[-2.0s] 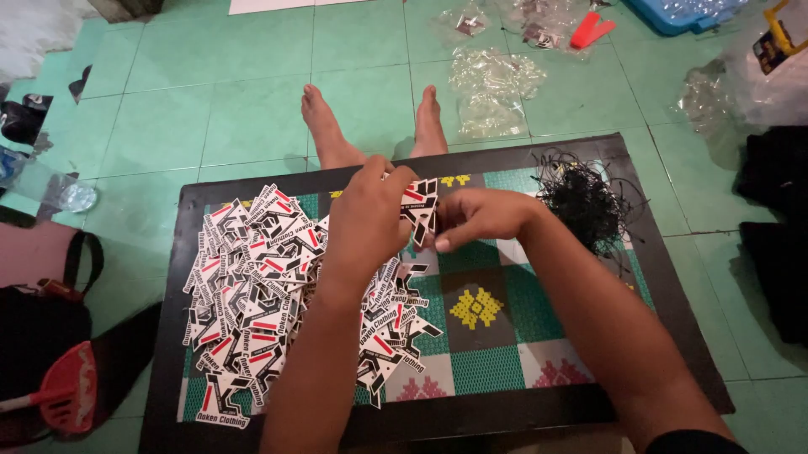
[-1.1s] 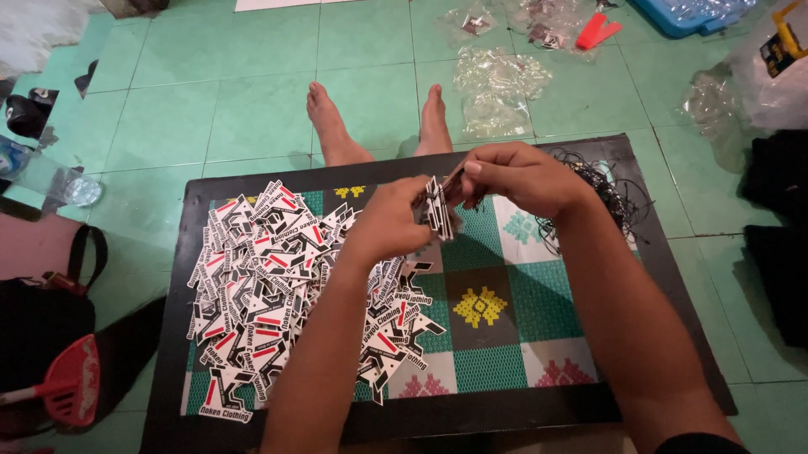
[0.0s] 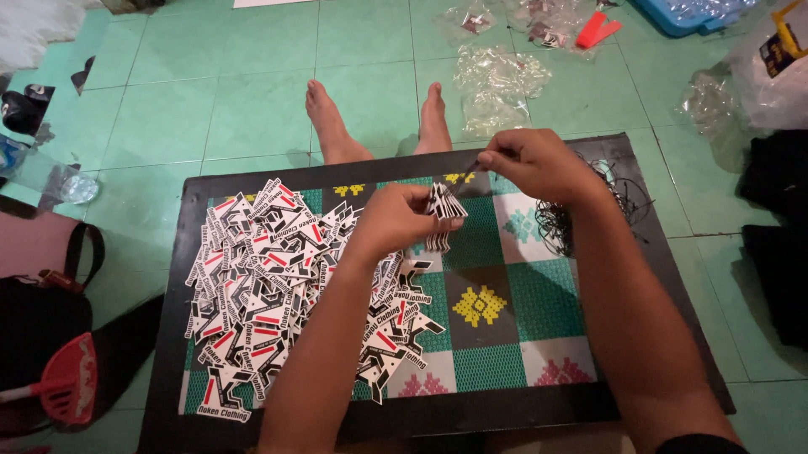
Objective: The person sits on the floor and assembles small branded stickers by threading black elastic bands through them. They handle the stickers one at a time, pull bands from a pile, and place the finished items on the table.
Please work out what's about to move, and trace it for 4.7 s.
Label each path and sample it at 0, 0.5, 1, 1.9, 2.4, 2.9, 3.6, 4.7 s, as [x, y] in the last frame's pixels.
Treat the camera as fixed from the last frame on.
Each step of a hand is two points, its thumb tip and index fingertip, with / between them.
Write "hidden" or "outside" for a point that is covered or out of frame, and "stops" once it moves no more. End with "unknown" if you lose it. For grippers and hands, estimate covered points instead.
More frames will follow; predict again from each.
bundle of strung logo stickers: [442, 212] [439, 218] [466, 237] [478, 236] [497, 218] [504, 209] [490, 205] [487, 219]
left hand: [462, 226]/[453, 210] [457, 221]/[419, 237] [484, 240]/[461, 249] [490, 232]/[476, 242] [482, 199]/[464, 230] [496, 229]/[486, 221] [476, 207]/[470, 213] [474, 219]/[470, 209]
right hand: [481, 157]/[484, 163] [459, 239]/[458, 151] [450, 280]/[491, 180] [455, 272]/[499, 190] [491, 227]/[530, 169] [527, 203]/[526, 183] [491, 213]/[498, 204] [506, 234]/[540, 219]

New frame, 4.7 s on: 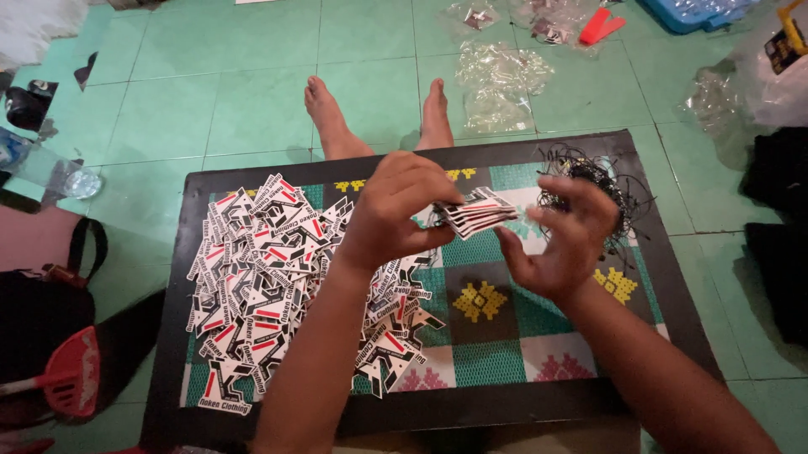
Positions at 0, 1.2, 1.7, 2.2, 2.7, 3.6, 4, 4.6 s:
right hand: [498, 227]/[533, 212] [476, 246]/[475, 240] [477, 247]/[474, 234] [471, 248]/[472, 231] [466, 250]/[472, 234] [460, 257]/[472, 232] [462, 255]/[473, 229] [486, 239]/[500, 217]

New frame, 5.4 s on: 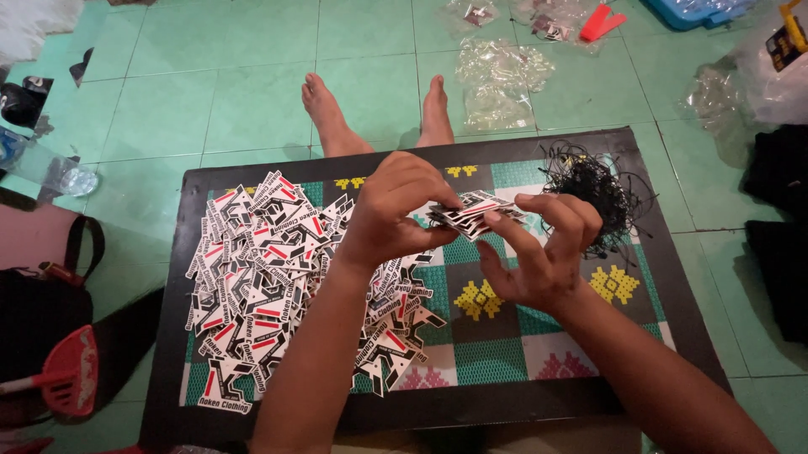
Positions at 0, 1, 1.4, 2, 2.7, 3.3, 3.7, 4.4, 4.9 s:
bundle of strung logo stickers: [472, 214] [477, 239] [473, 249] [463, 241] [461, 236] [470, 225] [456, 120] [459, 159] [455, 160]
left hand: [469, 213]/[459, 206] [467, 230]/[470, 220] [465, 236]/[479, 228] [464, 233]/[478, 221] [460, 227]/[473, 207] [447, 218]/[448, 207] [433, 209]/[392, 133] [416, 237]/[395, 185] [394, 232]/[375, 182]
right hand: [478, 234]/[493, 215] [491, 269]/[501, 244] [480, 276]/[495, 257] [486, 277]/[462, 262] [481, 268]/[457, 259] [487, 258]/[462, 252] [461, 146]/[444, 132] [454, 168]/[447, 169] [451, 178]/[441, 169]

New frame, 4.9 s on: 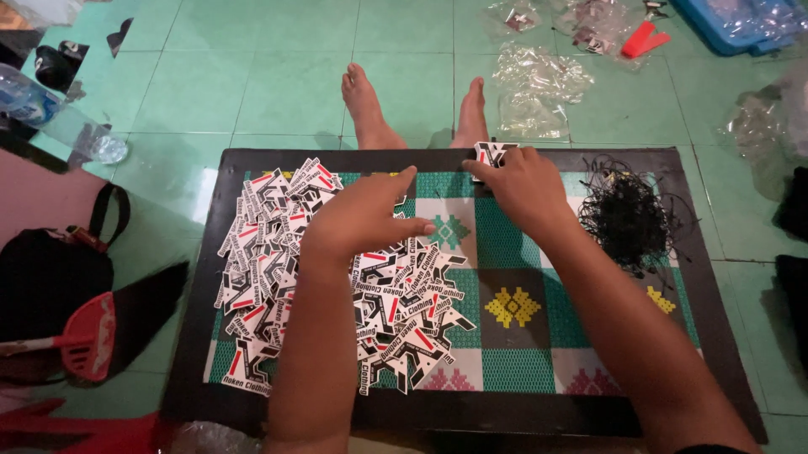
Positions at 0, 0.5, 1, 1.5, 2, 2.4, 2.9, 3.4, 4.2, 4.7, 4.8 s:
single Noken Clothing sticker: hidden [388, 231] [408, 219] [493, 201] [517, 216] [516, 216] [512, 204] [498, 185] [518, 197] [526, 202] [527, 203]
thin black elastic band: hidden hidden hidden hidden hidden hidden [557, 220] [547, 232] [545, 196] stops
left hand: [430, 223]/[413, 172] [374, 200]/[380, 191] [404, 206]/[396, 188] [495, 214]/[491, 205] [513, 227]/[513, 220] [514, 224]/[515, 221] [511, 195]/[526, 202] [498, 178]/[499, 182] [522, 208]/[518, 203] stops
right hand: [485, 177]/[476, 167] [393, 249]/[401, 230] [419, 211]/[421, 217] [564, 210]/[568, 201] [585, 236]/[601, 239] [603, 217]/[613, 219] [560, 219]/[561, 222] [556, 228]/[540, 230] [549, 202]/[553, 185] stops

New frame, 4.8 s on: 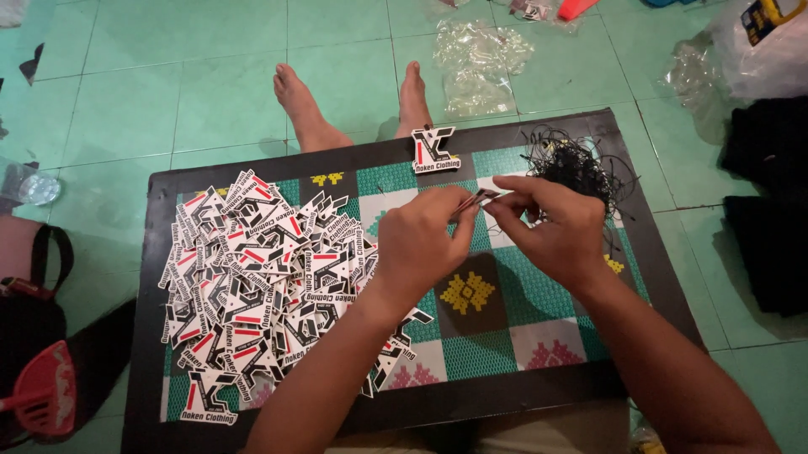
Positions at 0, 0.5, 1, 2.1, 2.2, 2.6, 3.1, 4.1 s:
single Noken Clothing sticker: [473, 201] [473, 201] [472, 212] [450, 216] [454, 216] [456, 212] [462, 211] [455, 212]
left hand: [473, 207]/[470, 200] [473, 206]/[470, 200] [471, 214]/[479, 204] [448, 220]/[458, 211] [450, 224]/[457, 216] [456, 220]/[456, 212] [461, 214]/[458, 211] [456, 219]/[458, 214]
right hand: [495, 201]/[495, 179] [502, 198]/[501, 175] [491, 207]/[491, 187] [525, 176]/[525, 176] [542, 158]/[547, 163] [516, 176]/[523, 178] [501, 201]/[479, 173] [487, 199]/[478, 156]

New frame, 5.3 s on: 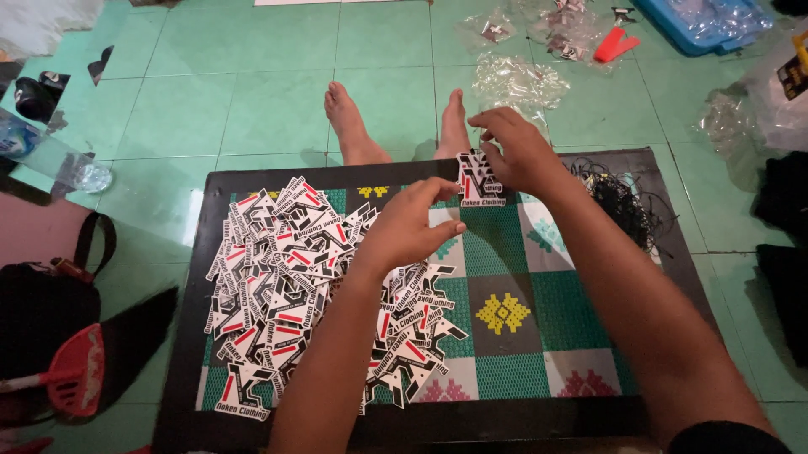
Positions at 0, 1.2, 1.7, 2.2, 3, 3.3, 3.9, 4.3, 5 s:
single Noken Clothing sticker: hidden [377, 239] [413, 218] [486, 238] [494, 244] [495, 242] [502, 239] [520, 244] [485, 221]
thin black elastic band: hidden hidden hidden hidden hidden [615, 194] [593, 192] [554, 215] [557, 215]
left hand: [460, 227]/[458, 190] [378, 216]/[377, 200] [425, 233]/[424, 230] [492, 241]/[496, 234] [497, 250]/[499, 240] [495, 248]/[498, 238] [508, 239]/[512, 235] [526, 246]/[528, 242] [493, 222]/[493, 218]
right hand: [487, 144]/[473, 121] [379, 277]/[387, 247] [422, 221]/[422, 199] [593, 224]/[591, 216] [598, 212]/[604, 203] [621, 189]/[626, 183] [617, 177]/[610, 179] [571, 208]/[559, 210] [565, 214]/[560, 211]

